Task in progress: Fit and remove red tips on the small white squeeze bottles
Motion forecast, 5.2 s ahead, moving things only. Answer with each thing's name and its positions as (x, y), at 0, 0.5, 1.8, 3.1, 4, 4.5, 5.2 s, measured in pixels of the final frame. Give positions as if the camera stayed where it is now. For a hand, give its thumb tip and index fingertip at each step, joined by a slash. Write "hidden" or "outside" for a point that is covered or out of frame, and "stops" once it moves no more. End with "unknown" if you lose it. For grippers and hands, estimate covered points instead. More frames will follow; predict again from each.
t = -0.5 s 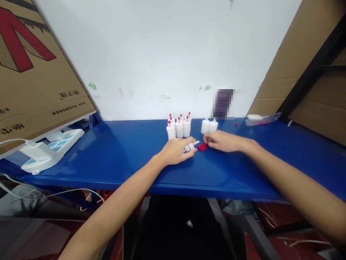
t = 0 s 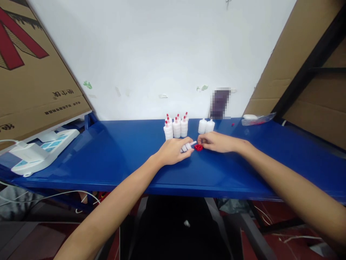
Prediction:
white nozzle cap: (187, 147) (187, 147) (200, 135) stops
white nozzle cap: hidden hidden (186, 146) (183, 143) (184, 142) (203, 124) (200, 132)
left hand: (193, 150)/(191, 145) (193, 150)/(192, 144) (193, 148)/(193, 142) (187, 143)/(189, 139) (187, 145)/(189, 134) (188, 143)/(181, 149) (185, 140)/(187, 137)
right hand: (203, 146)/(202, 148) (201, 144)/(201, 147) (202, 131)/(201, 132) (203, 142)/(207, 143) (189, 143)/(192, 145) (206, 126)/(208, 129) (200, 128)/(200, 130)

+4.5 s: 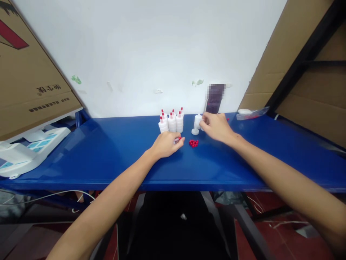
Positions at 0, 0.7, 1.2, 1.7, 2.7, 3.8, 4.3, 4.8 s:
white nozzle cap: (198, 120) (195, 128) hidden hidden (195, 129) hidden hidden hidden
white nozzle cap: (176, 141) (177, 134) (179, 141) (181, 141) (181, 140) (196, 126) stops
small red tip: (180, 138) (180, 131) (185, 135) (190, 137) (198, 142) hidden hidden hidden
left hand: (184, 139)/(177, 145) (180, 136)/(182, 133) (188, 146)/(186, 131) (184, 142)/(182, 144) (186, 143)/(186, 139) (188, 143)/(187, 141) (188, 141)/(188, 139) (186, 140)/(187, 138)
right hand: (201, 121)/(203, 125) (195, 123)/(195, 126) (182, 139)/(191, 140) (183, 136)/(194, 143) (202, 142)/(202, 143) (199, 124)/(199, 126) (185, 136)/(192, 141) (198, 130)/(200, 136)

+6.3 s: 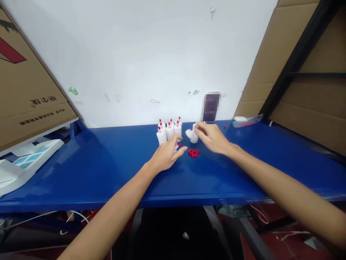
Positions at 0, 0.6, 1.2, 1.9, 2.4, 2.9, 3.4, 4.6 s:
white nozzle cap: (176, 148) (179, 148) (180, 148) (180, 152) (180, 150) (184, 141) (195, 127) hidden
white nozzle cap: hidden hidden hidden hidden hidden hidden (160, 135) (179, 149)
small red tip: (180, 145) (183, 145) (190, 147) (197, 150) hidden hidden hidden hidden
left hand: (186, 148)/(182, 141) (187, 149)/(183, 149) (183, 149)/(185, 148) (184, 153)/(184, 151) (185, 151)/(185, 146) (181, 149)/(180, 137) (162, 133)/(157, 132) (186, 151)/(186, 146)
right hand: (194, 131)/(196, 136) (194, 130)/(196, 133) (194, 137)/(202, 144) (202, 152)/(204, 153) (196, 148)/(198, 149) (190, 139)/(195, 145) (200, 126)/(203, 132) (182, 146)/(189, 148)

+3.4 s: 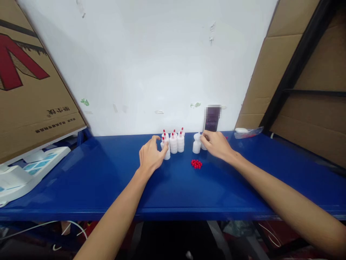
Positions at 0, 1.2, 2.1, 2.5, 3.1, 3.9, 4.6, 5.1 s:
white nozzle cap: (164, 144) (182, 159) (178, 152) (178, 155) (179, 156) (203, 153) hidden hidden
small red tip: (163, 138) hidden hidden (201, 158) (200, 159) hidden hidden hidden
left hand: (166, 143)/(161, 141) (189, 161)/(189, 156) (181, 156)/(182, 152) (182, 157)/(182, 154) (184, 159)/(183, 156) (185, 155)/(183, 160) (185, 163)/(187, 158) (184, 161)/(185, 162)
right hand: (202, 137)/(206, 143) (185, 156)/(192, 159) (199, 152)/(204, 154) (202, 159)/(200, 158) (201, 160)/(201, 163) (202, 151)/(206, 151) (185, 163)/(191, 160) (193, 151)/(204, 157)

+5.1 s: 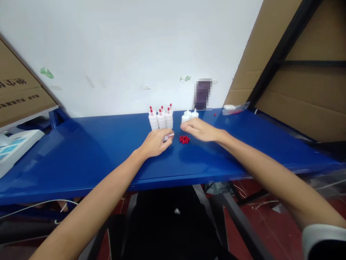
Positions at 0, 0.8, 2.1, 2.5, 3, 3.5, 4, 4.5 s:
white nozzle cap: (168, 136) (168, 137) (194, 120) (194, 124) hidden hidden hidden hidden
white nozzle cap: hidden hidden (159, 132) (162, 129) (171, 140) (172, 135) (166, 132) (166, 134)
small red tip: hidden hidden hidden (165, 124) (173, 125) (181, 126) (189, 127) (189, 135)
left hand: (172, 138)/(173, 140) (173, 137)/(172, 139) (167, 127)/(165, 134) (168, 128)/(167, 131) (179, 144)/(175, 141) (174, 136)/(175, 135) (171, 131)/(169, 133) (171, 133)/(169, 136)
right hand: (180, 128)/(191, 133) (190, 136)/(196, 137) (198, 113)/(201, 119) (195, 119)/(199, 124) (172, 138)/(178, 137) (175, 130)/(184, 137) (188, 130)/(189, 129) (193, 135)/(188, 137)

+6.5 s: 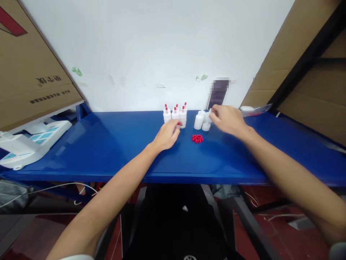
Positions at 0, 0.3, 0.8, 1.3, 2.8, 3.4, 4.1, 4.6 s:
white nozzle cap: (176, 127) (178, 129) (182, 134) (182, 134) (183, 135) (207, 117) (207, 118) hidden
small red tip: (180, 123) (183, 126) (188, 132) hidden hidden hidden hidden hidden
left hand: (179, 128)/(183, 127) (183, 129)/(186, 126) (189, 137)/(186, 132) (184, 134)/(189, 132) (187, 137)/(187, 134) (187, 133)/(188, 136) (192, 139)/(189, 134) (192, 139)/(188, 132)
right hand: (213, 113)/(212, 117) (211, 116)/(212, 119) (201, 119)/(204, 120) (192, 126)/(201, 134) (189, 136)/(191, 138) (212, 113)/(213, 118) (208, 114)/(209, 119) (194, 125)/(198, 127)

